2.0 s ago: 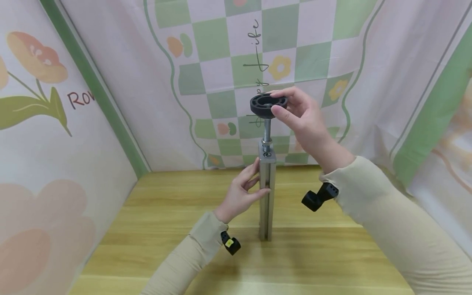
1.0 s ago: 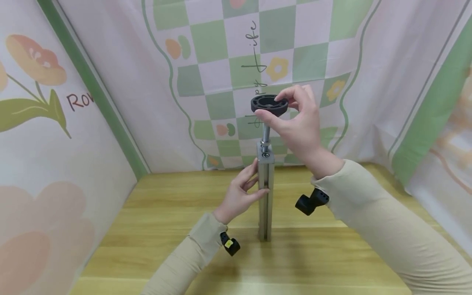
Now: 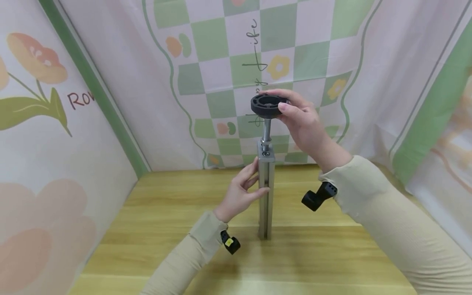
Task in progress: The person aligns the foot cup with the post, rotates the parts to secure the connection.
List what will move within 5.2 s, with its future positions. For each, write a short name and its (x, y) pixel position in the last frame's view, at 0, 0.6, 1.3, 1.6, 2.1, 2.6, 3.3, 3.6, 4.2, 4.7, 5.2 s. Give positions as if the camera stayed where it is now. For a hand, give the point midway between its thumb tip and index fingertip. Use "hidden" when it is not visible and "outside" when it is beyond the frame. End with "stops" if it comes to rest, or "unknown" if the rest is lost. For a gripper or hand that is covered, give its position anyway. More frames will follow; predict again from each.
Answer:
right hand: (282, 98) (275, 107) (274, 110) (277, 105) (277, 97) (279, 99) (275, 105) (273, 105) (279, 92) (277, 95) (277, 100)

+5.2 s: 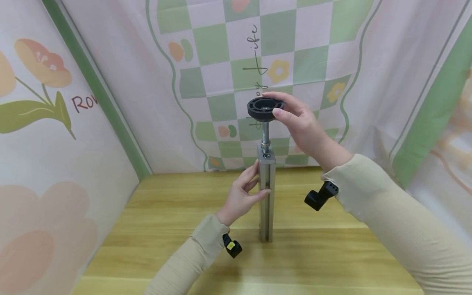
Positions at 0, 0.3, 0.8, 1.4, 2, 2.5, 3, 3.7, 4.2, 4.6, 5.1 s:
right hand: (277, 103) (276, 105) (273, 110) (274, 112) (273, 112) (277, 99) (284, 95) (281, 105) (283, 108) (281, 110) (279, 110)

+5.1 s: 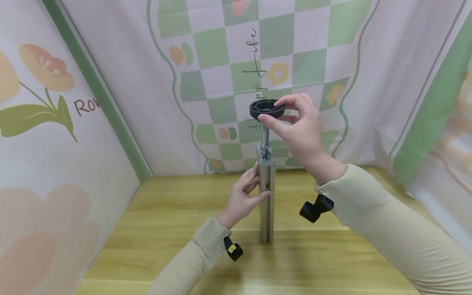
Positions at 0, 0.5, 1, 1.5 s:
right hand: (278, 112) (278, 112) (277, 97) (274, 103)

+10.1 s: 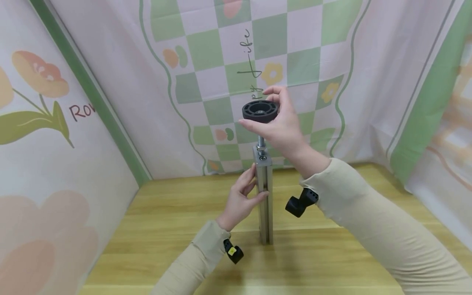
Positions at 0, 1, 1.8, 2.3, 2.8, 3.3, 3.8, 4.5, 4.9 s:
right hand: (262, 107) (270, 110) (267, 111) (270, 112) (270, 114) (269, 112) (271, 109) (268, 103) (267, 105)

